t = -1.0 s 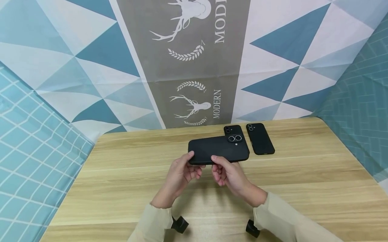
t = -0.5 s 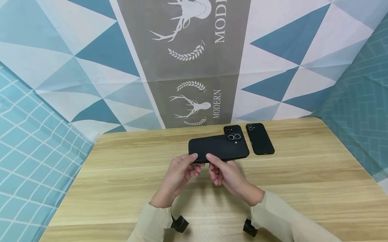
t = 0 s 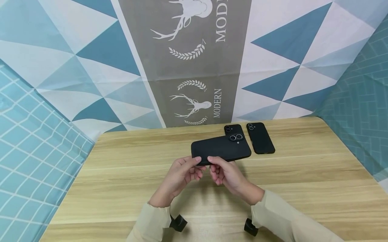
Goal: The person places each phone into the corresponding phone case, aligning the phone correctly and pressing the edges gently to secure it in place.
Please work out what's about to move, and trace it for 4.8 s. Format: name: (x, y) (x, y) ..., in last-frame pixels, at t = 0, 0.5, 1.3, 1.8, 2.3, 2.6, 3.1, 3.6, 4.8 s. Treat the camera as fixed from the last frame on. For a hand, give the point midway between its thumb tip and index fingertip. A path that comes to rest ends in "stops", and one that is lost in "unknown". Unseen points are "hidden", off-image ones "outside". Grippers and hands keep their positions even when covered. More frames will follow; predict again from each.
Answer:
black phone in a black case: (221, 149) (217, 148) (217, 148) (219, 153) (217, 156) (213, 152) (213, 153) (215, 151) (212, 145)
left hand: (198, 163) (199, 163) (204, 169) (207, 172) (207, 176) (205, 173) (201, 169) (181, 164) (172, 169)
right hand: (208, 166) (212, 154) (215, 151) (221, 151) (217, 151) (219, 150) (220, 151) (221, 149) (218, 143)

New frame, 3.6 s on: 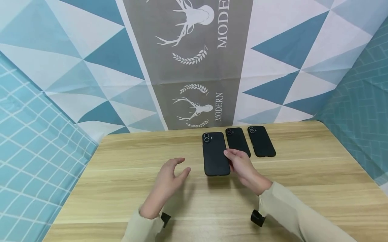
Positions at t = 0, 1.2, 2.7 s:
left hand: (183, 165) (174, 170) (177, 173)
right hand: (222, 151) (219, 146) (216, 146)

